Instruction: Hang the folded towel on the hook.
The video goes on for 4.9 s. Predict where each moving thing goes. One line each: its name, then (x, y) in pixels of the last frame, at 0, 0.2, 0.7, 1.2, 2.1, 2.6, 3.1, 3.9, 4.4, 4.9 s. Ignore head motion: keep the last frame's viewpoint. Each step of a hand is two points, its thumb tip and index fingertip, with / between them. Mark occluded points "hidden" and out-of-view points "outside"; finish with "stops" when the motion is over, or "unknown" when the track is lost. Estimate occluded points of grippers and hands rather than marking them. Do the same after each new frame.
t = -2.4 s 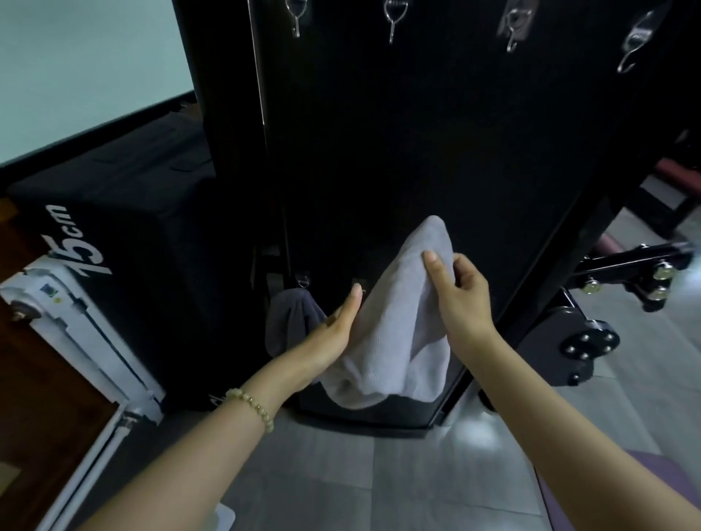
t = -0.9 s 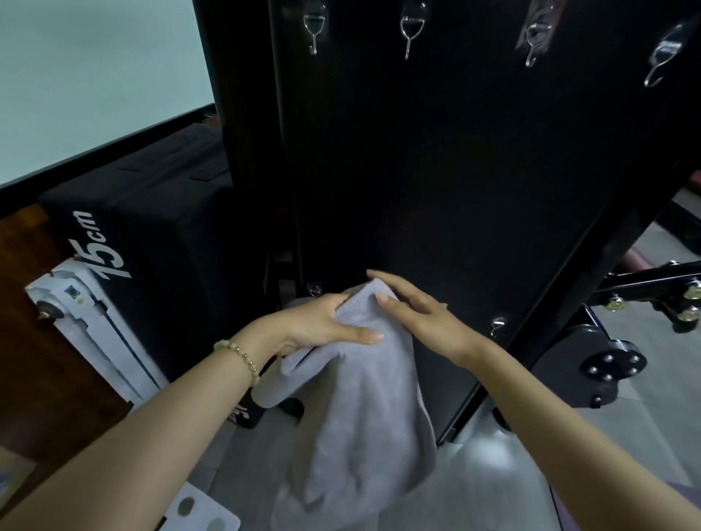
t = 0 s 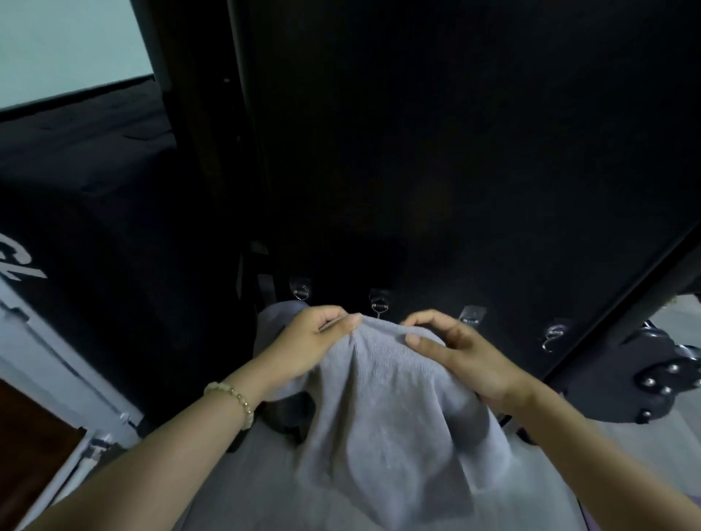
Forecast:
light gray towel: (394, 411) (383, 378) (364, 368) (371, 388) (373, 375) stops
left hand: (361, 317)/(343, 341) (362, 300)/(352, 321) (360, 311)/(358, 315) (352, 339)/(356, 309) (390, 423)/(374, 373) outside unknown
right hand: (408, 340)/(395, 331) (399, 321)/(391, 304) (391, 328)/(386, 321) (375, 335)/(379, 326) (441, 410)/(445, 361) outside unknown

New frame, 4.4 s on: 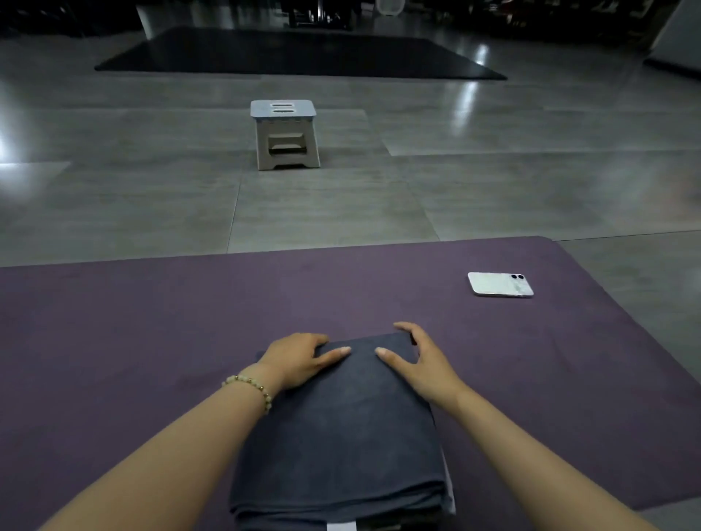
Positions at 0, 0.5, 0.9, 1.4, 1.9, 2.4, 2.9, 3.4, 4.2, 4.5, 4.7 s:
dark gray towel: (345, 427) (341, 425) (168, 341) hidden hidden hidden hidden hidden hidden hidden hidden
left hand: (349, 346)/(326, 362) (352, 353)/(324, 353) (178, 234)/(217, 279) unknown
right hand: (377, 349)/(389, 323) (377, 368)/(379, 342) (234, 98)/(268, 110) unknown

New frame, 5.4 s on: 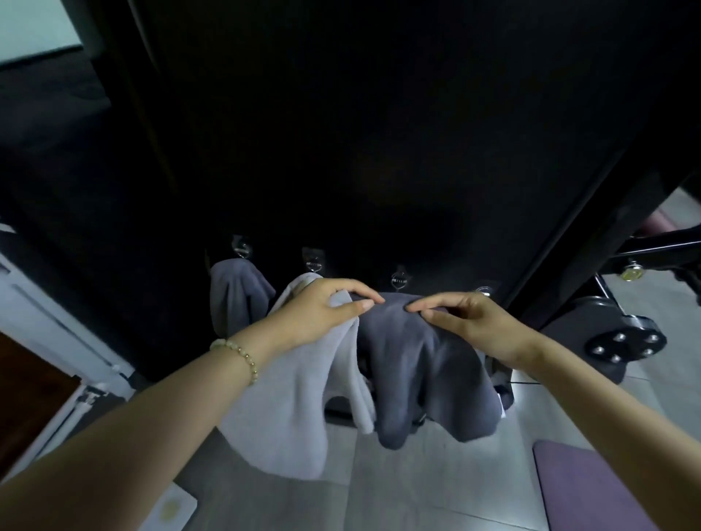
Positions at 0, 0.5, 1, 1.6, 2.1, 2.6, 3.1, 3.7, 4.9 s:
dark gray towel: (422, 367) (401, 335) (403, 336) (391, 331) (400, 323) stops
light gray towel: (296, 400) (336, 358) (351, 389) (346, 390) (325, 406) outside hidden outside (490, 337)
left hand: (372, 302)/(385, 300) (387, 288)/(390, 285) (382, 304)/(387, 296) (367, 307)/(368, 295) (346, 302)/(330, 305) (171, 354)/(211, 354) (1, 402)/outside (429, 346)/(382, 355) (472, 290)/(469, 290)
right hand: (424, 314)/(405, 309) (413, 298)/(405, 292) (400, 307)/(403, 294) (396, 305)/(399, 289) (331, 364)/(336, 338) (219, 398)/(227, 390) (46, 437)/(2, 460) (481, 388)/(488, 422) (495, 306)/(488, 300)

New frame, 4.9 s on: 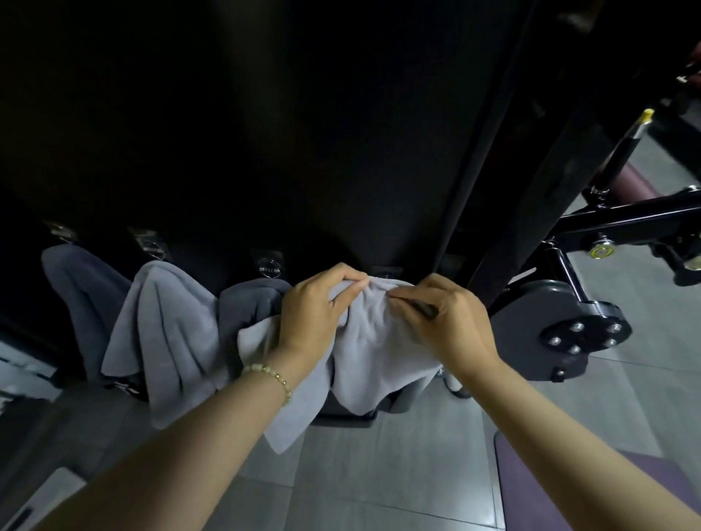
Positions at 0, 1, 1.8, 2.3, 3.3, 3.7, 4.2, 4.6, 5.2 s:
light gray towel: (364, 350) (357, 360) (373, 368) (363, 360) (366, 362) (380, 366) stops
left hand: (363, 281)/(362, 280) (356, 304)/(354, 295) (359, 331)/(364, 305) (349, 347)/(344, 307) (332, 375)/(333, 339) outside/(440, 444) unknown
right hand: (396, 301)/(386, 293) (383, 331)/(380, 310) (379, 322)/(382, 302) (382, 341)/(390, 306) (380, 357)/(398, 315) outside/(620, 520) unknown

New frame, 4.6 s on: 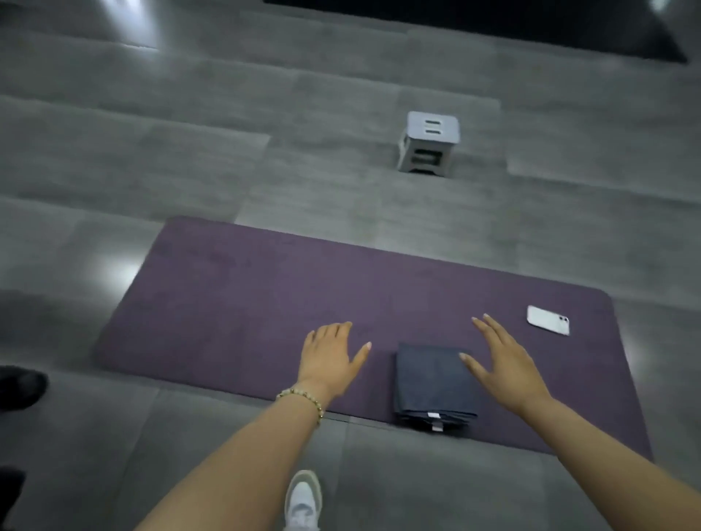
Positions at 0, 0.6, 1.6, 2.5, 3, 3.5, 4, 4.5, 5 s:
dark gray towel: (433, 381) (433, 381) (443, 381) (533, 210) hidden hidden hidden hidden hidden
left hand: (368, 339)/(349, 315) (434, 361)/(421, 335) (455, 384)/(451, 374) (533, 262)/(509, 215) unknown
right hand: (460, 355)/(472, 319) (484, 383)/(504, 372) (467, 376)/(469, 371) (554, 157)/(558, 162) unknown

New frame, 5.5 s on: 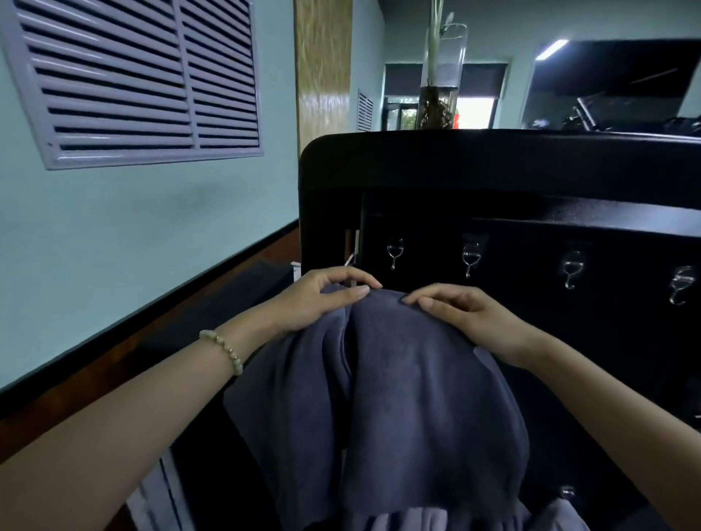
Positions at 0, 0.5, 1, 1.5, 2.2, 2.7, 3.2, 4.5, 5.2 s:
dark gray towel: (427, 405) (413, 326) (406, 333) (397, 338) (364, 338) stops
dark gray towel: (290, 411) (310, 319) (336, 370) (330, 372) (273, 381) (363, 369) (472, 355) (433, 383) (482, 348)
left hand: (367, 288)/(379, 289) (383, 246)/(388, 246) (377, 267)/(387, 260) (360, 270)/(363, 263) (312, 218)/(309, 246) (393, 180)/(398, 226) (441, 315)/(445, 309) (482, 276)/(495, 270) (465, 258)/(471, 258)
right hand: (422, 302)/(401, 305) (398, 256)/(393, 251) (392, 267)/(398, 259) (386, 271)/(389, 253) (302, 280)/(305, 275) (396, 249)/(389, 258) (548, 247)/(550, 257) (514, 269)/(485, 267) (508, 270)/(493, 265)

